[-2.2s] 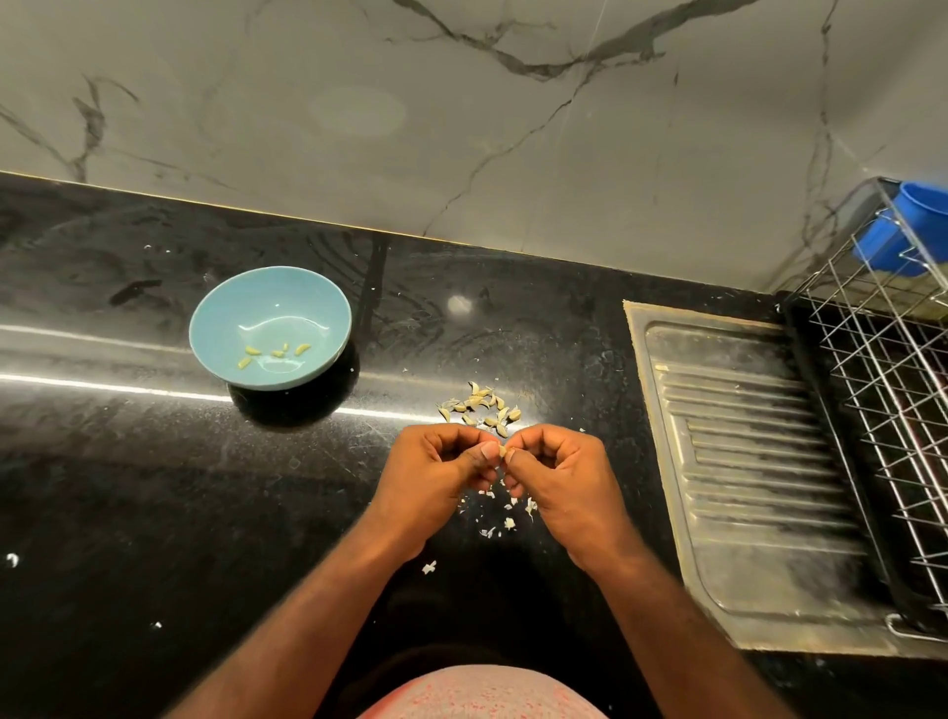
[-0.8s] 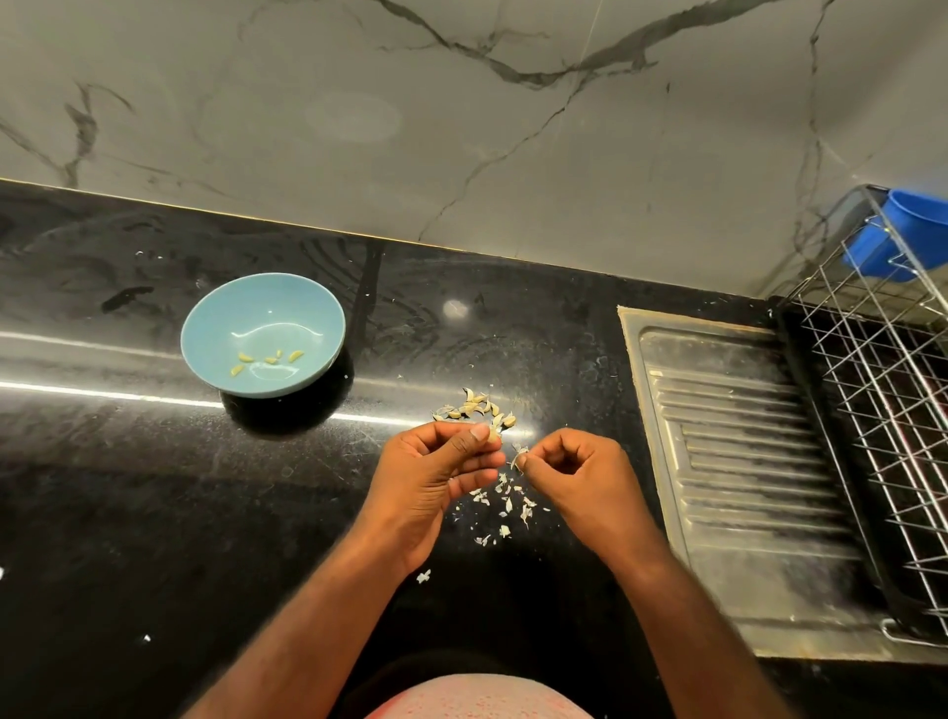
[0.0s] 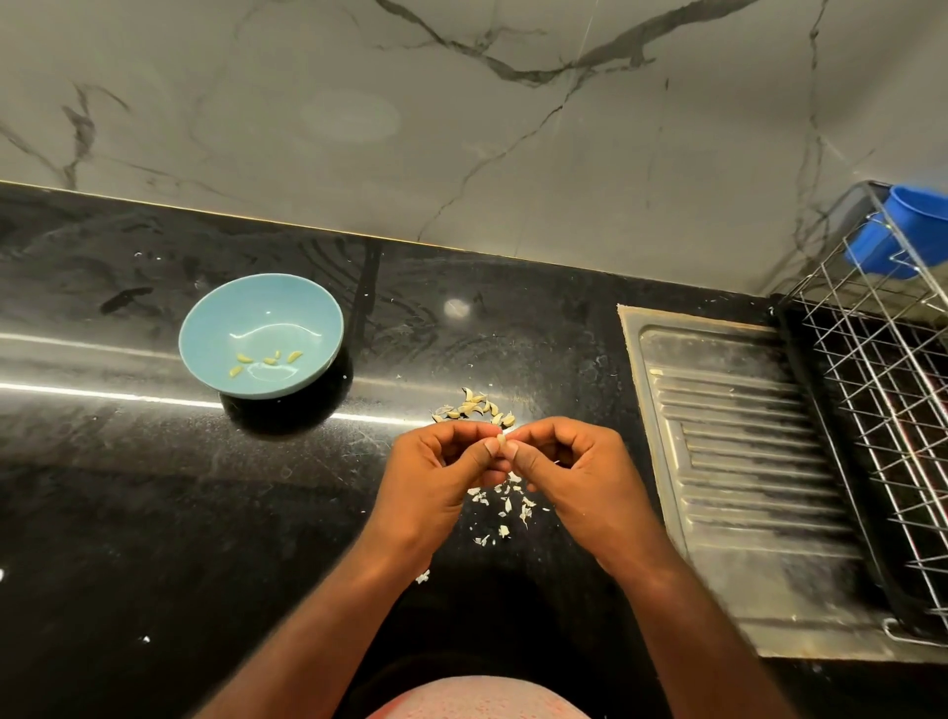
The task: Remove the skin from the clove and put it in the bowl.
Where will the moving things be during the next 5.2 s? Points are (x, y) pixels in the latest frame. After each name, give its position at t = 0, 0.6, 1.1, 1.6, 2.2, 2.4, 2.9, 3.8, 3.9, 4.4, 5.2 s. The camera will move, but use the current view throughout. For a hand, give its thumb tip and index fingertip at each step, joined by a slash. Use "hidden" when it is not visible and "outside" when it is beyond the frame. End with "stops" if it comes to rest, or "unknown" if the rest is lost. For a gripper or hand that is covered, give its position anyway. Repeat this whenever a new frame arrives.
right hand: (505, 445)/(504, 442) (514, 445)/(507, 443) (512, 442)/(509, 443) (507, 435)/(501, 437) (507, 442)/(505, 436) (504, 445)/(504, 441) (506, 444)/(503, 438) (512, 439)/(506, 429) (508, 442)/(502, 427) (509, 438)/(506, 436) (512, 427)/(509, 439)

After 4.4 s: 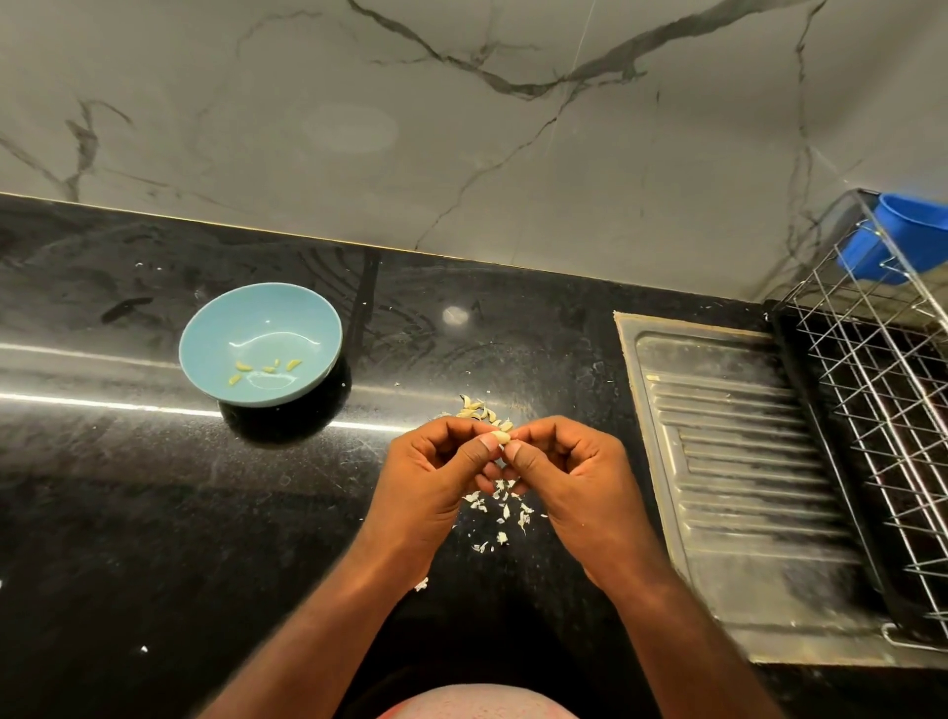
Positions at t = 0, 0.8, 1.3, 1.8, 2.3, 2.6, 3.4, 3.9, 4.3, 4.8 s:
left hand: (498, 441)/(503, 435) (496, 446)/(502, 447) (495, 437)/(498, 428) (489, 435)/(504, 436) (490, 436)/(499, 432) (495, 444)/(505, 432) (494, 449)/(497, 451) (492, 440)/(492, 444) (457, 436)/(474, 457) (509, 449)/(512, 437)
right hand: (505, 443)/(503, 442) (508, 433)/(506, 445) (514, 434)/(505, 445) (504, 430)/(502, 448) (524, 449)/(525, 450) (497, 447)/(499, 445) (490, 450)/(499, 458) (494, 444)/(492, 416) (513, 437)/(510, 425) (512, 446)/(510, 435)

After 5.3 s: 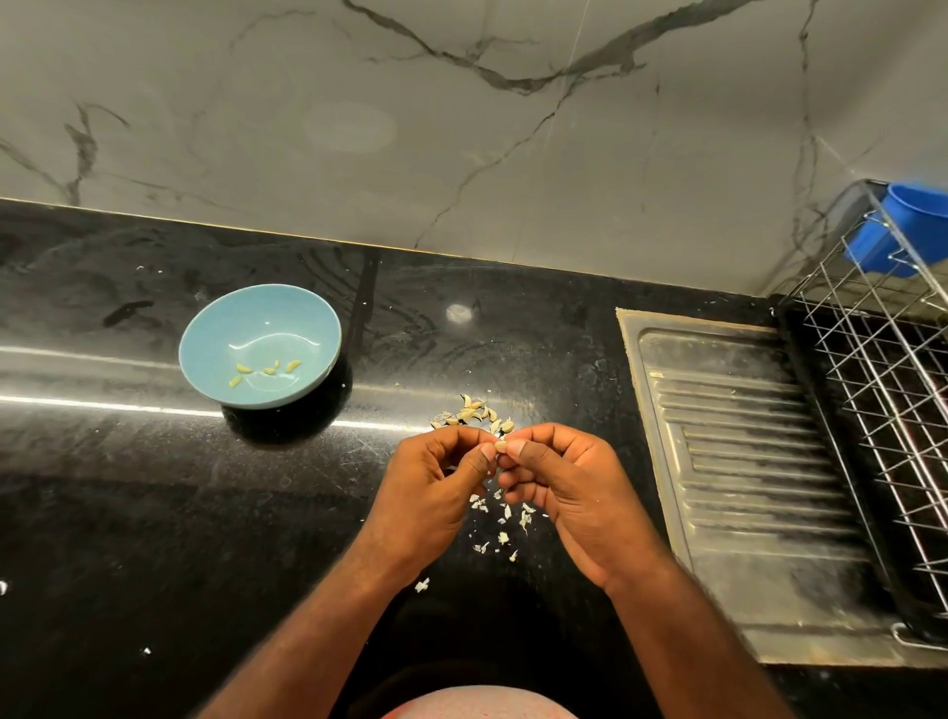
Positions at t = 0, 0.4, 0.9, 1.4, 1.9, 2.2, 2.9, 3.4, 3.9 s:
small garlic clove: (501, 446) (501, 442) (484, 437) (388, 401) (293, 342) stops
left hand: (491, 447)/(507, 445) (495, 445)/(498, 451) (476, 446)/(483, 443) (378, 440)/(381, 430) (400, 444)/(398, 446) (440, 461)/(436, 460) (441, 465)/(440, 452) (415, 473)/(439, 445) (479, 462)/(485, 457)
right hand: (509, 444)/(500, 445) (508, 440)/(498, 439) (486, 437)/(483, 426) (383, 406)/(388, 379) (330, 339)/(335, 328) (450, 406)/(455, 419) (490, 427)/(485, 428) (459, 427)/(460, 432) (480, 466)/(477, 459)

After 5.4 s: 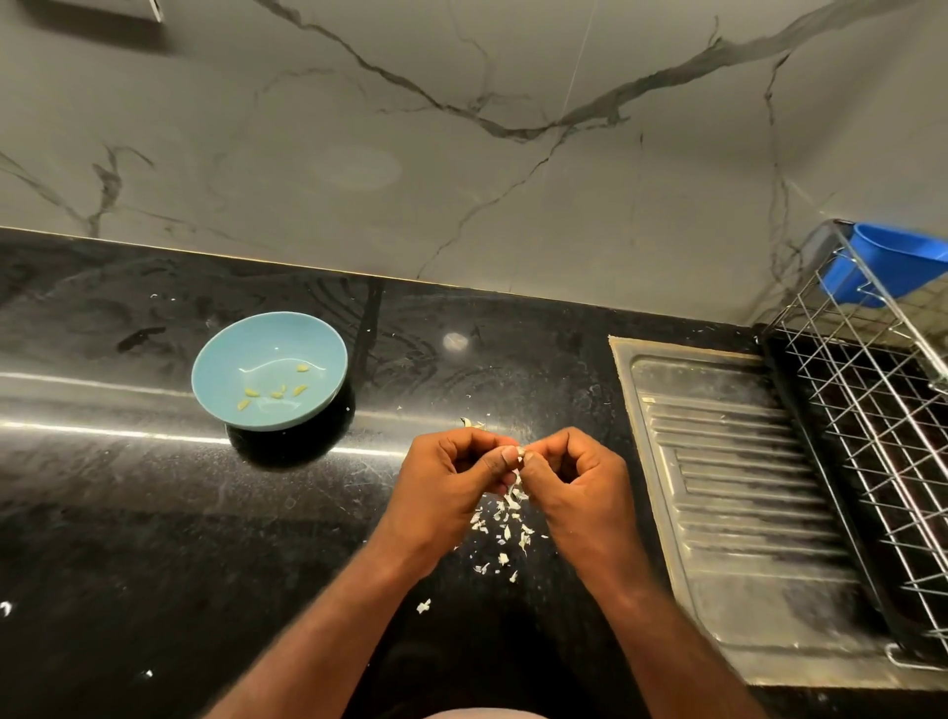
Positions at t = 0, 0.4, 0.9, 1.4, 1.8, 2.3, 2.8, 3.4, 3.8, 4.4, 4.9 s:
small garlic clove: (521, 458) (531, 407) (521, 354) (544, 337) (532, 355) (512, 348) (515, 354) (534, 367) (537, 367) (531, 361) (525, 351)
left hand: (516, 454)/(521, 447) (532, 411)/(532, 403) (513, 353)/(525, 344) (533, 330)/(535, 319) (521, 347)/(535, 340) (501, 351)/(522, 341) (502, 360)/(512, 346) (524, 372)/(531, 357) (529, 373)/(533, 362) (522, 361)/(527, 355) (523, 362)/(533, 356)
right hand: (514, 451)/(524, 465) (535, 408)/(531, 406) (516, 351)/(525, 358) (548, 334)/(543, 342) (537, 362)/(534, 366) (543, 353)/(532, 362) (539, 397)/(542, 388) (548, 361)/(542, 356) (547, 364)/(544, 364) (543, 351)/(536, 359) (536, 364)/(534, 350)

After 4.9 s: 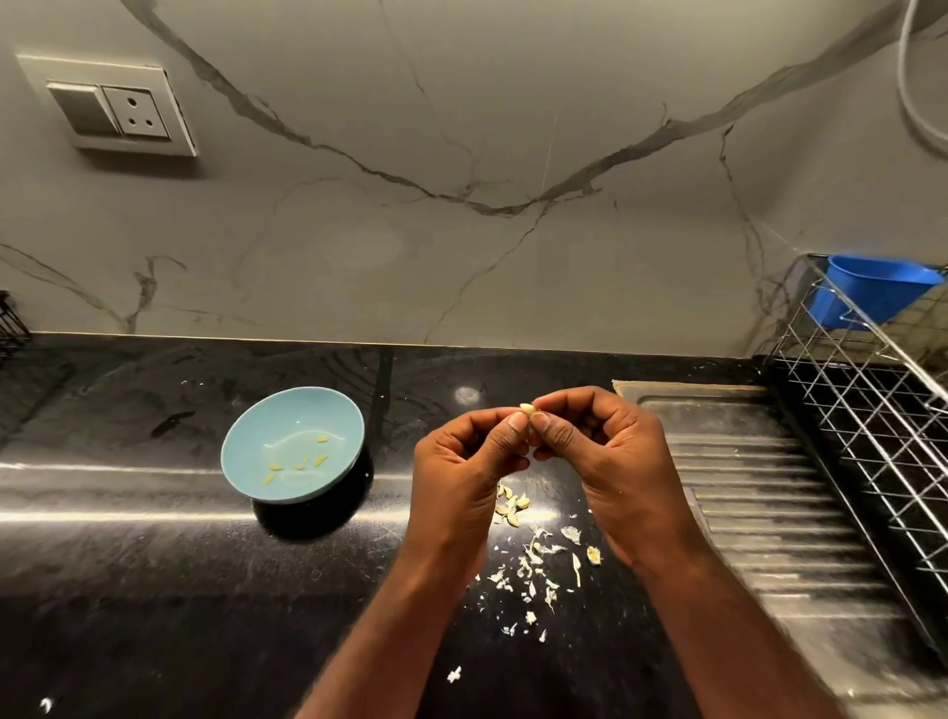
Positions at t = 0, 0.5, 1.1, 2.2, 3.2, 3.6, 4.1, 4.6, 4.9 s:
small garlic clove: (526, 409) (520, 420) (518, 424) (521, 429) (527, 428) stops
left hand: (524, 420)/(534, 413) (520, 425)/(528, 425) (513, 421)/(521, 428) (515, 427)/(523, 430) (529, 436)/(530, 428) (532, 436)/(534, 420) (536, 431)/(543, 414) (528, 433)/(535, 420) (523, 431)/(531, 423)
right hand: (537, 420)/(534, 407) (528, 434)/(528, 423) (525, 438)/(524, 426) (526, 441)/(521, 428) (530, 435)/(529, 430) (538, 427)/(535, 434) (538, 420)/(536, 427) stops

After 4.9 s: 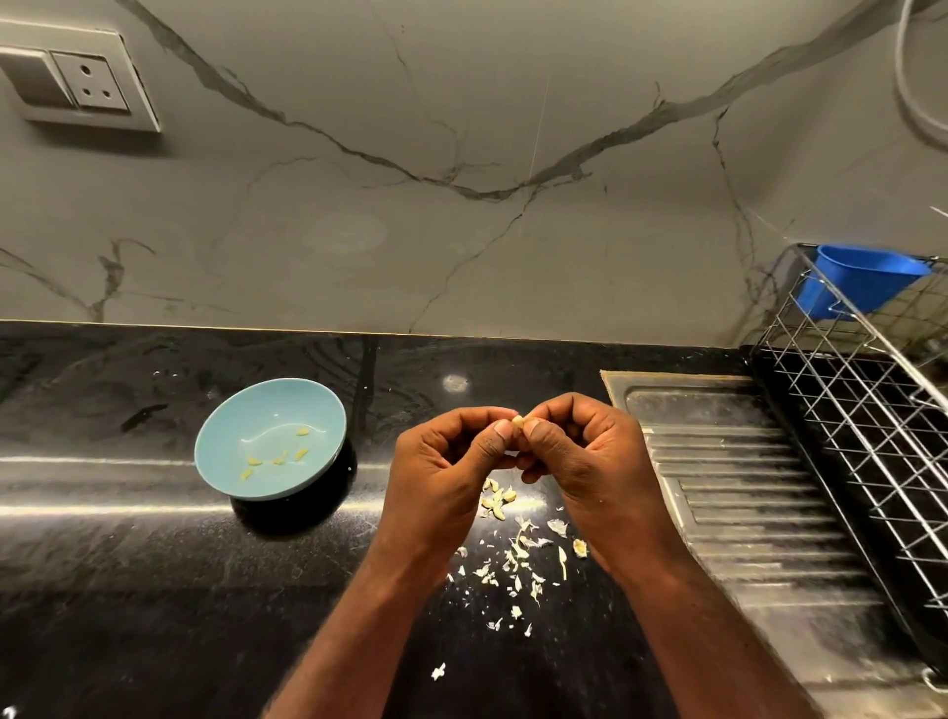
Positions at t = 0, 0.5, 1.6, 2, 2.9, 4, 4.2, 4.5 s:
left hand: (508, 428)/(517, 419) (509, 432)/(513, 418) (514, 437)/(514, 426) (517, 439)/(514, 433) (537, 433)/(523, 420) (512, 438)/(519, 422) (515, 439)/(518, 401) (506, 436)/(511, 413)

